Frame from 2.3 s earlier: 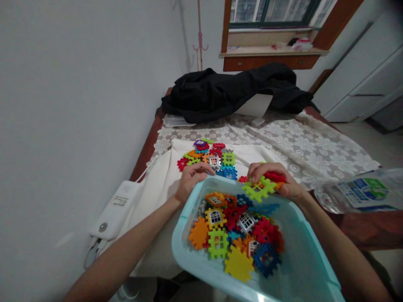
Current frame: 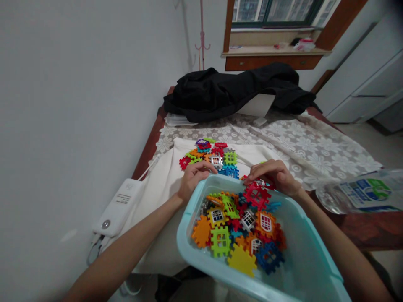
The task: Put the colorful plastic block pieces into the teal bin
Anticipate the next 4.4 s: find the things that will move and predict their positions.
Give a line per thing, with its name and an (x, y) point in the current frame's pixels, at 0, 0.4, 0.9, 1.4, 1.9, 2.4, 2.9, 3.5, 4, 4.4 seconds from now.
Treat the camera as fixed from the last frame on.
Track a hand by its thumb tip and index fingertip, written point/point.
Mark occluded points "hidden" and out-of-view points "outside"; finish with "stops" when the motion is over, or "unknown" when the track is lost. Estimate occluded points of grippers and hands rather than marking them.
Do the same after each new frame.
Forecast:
handful of red, orange and green blocks: (258, 193) (256, 197) (253, 199) (249, 204) stops
red window block: hidden hidden hidden (285, 175) (238, 228) stops
right hand: (280, 178)/(249, 180) (274, 183)/(246, 183) (268, 185)/(244, 183) (350, 159)/(311, 168) (294, 209)/(246, 184) (232, 178)/(226, 163) (229, 180)/(223, 161) (229, 183)/(223, 160) (229, 182)/(223, 161) (229, 183)/(222, 168)

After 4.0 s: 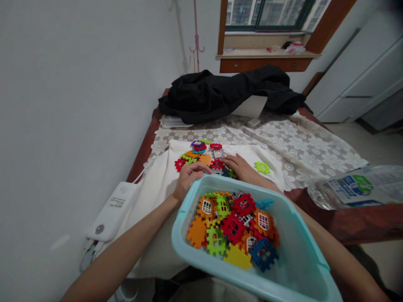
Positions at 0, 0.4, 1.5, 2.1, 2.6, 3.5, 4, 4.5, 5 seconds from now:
handful of gray, green, red and teal blocks: hidden hidden (235, 171) (246, 177) (255, 179) (256, 181) (254, 181) hidden hidden
right hand: (225, 183)/(219, 162) (225, 183)/(217, 169) (225, 177)/(223, 168) (240, 176)/(245, 170) (251, 187)/(245, 176) (257, 195)/(247, 184) (256, 197)/(245, 182) (256, 196)/(246, 184) (257, 195)/(248, 188)

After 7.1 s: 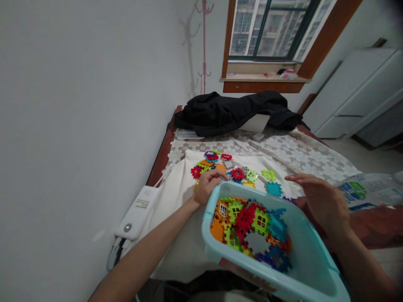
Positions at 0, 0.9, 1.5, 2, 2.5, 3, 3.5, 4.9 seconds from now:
handful of blue, red and gray blocks: hidden hidden hidden hidden hidden hidden (246, 179) (238, 179)
right hand: (320, 192)/(290, 181) (267, 196)/(260, 185) (248, 189)/(236, 182) (264, 198)/(258, 189) (250, 192)/(248, 185) (251, 192)/(248, 183) (247, 186)/(243, 177) (239, 192)/(231, 176)

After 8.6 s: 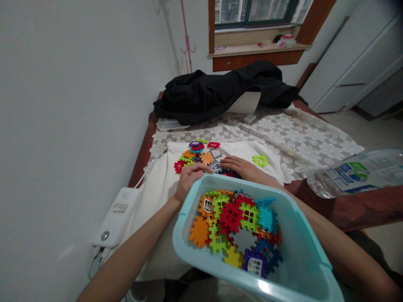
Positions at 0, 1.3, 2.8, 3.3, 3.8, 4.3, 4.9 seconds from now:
teal plastic bin: (252, 236) (251, 236) (253, 239) (248, 233) (244, 229) (243, 224) (245, 230)
right hand: (228, 180)/(218, 166) (228, 182)/(218, 166) (229, 183)/(219, 165) (226, 180)/(217, 167) (224, 176)/(218, 166) (220, 173)/(214, 163) (226, 167)/(223, 158)

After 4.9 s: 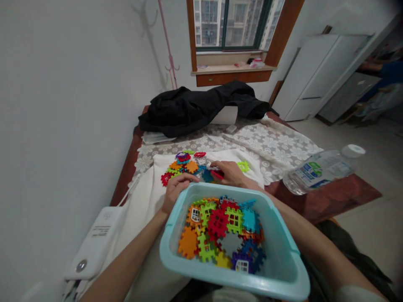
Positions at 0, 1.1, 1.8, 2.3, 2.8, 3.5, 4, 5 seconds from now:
teal plastic bin: (232, 235) (232, 236) (229, 228) (227, 232) (227, 232) (229, 240) (227, 234) (230, 250)
handful of blue, red and gray blocks: (214, 173) (226, 158) (244, 220) (231, 245) stops
lime green window block: (243, 167) (243, 167) (243, 167) (241, 165) (228, 177) (229, 176) (236, 171) (243, 180)
teal square block: hidden (225, 178) (225, 178) (225, 178) (223, 179) (226, 176) (232, 170) (238, 180)
right hand: (212, 175)/(209, 167) (225, 153)/(229, 158) (282, 236)/(226, 207) (240, 168)/(233, 163) (231, 182)/(219, 173) (229, 183)/(221, 173) (231, 177)/(225, 166) (236, 188)/(230, 175)

